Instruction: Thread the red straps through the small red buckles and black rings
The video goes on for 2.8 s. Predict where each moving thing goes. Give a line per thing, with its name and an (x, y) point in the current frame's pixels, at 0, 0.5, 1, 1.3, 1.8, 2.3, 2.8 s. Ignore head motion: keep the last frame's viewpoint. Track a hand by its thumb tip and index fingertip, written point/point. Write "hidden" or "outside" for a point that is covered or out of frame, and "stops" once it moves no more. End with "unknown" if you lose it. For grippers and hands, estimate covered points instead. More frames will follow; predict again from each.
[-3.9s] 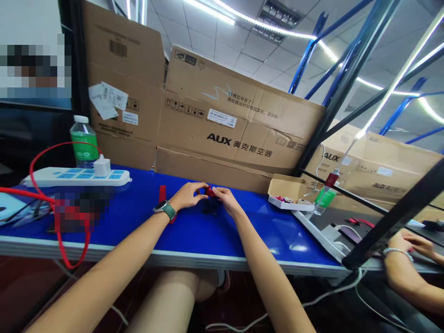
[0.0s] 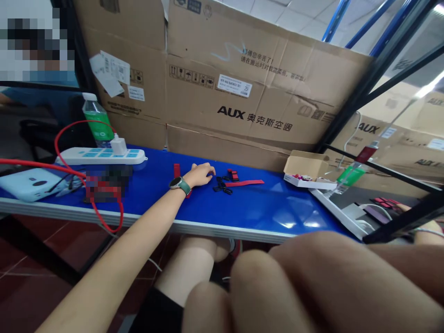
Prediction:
rolled red strap with black patch: (232, 175) (232, 175) (232, 175) (232, 175) (232, 175) (236, 175) (235, 165)
left hand: (212, 176)/(215, 175) (212, 176)/(215, 175) (205, 175)/(211, 176) (206, 171)/(209, 173) (209, 178)/(216, 177) (224, 190)/(229, 182) (223, 177)/(233, 162)

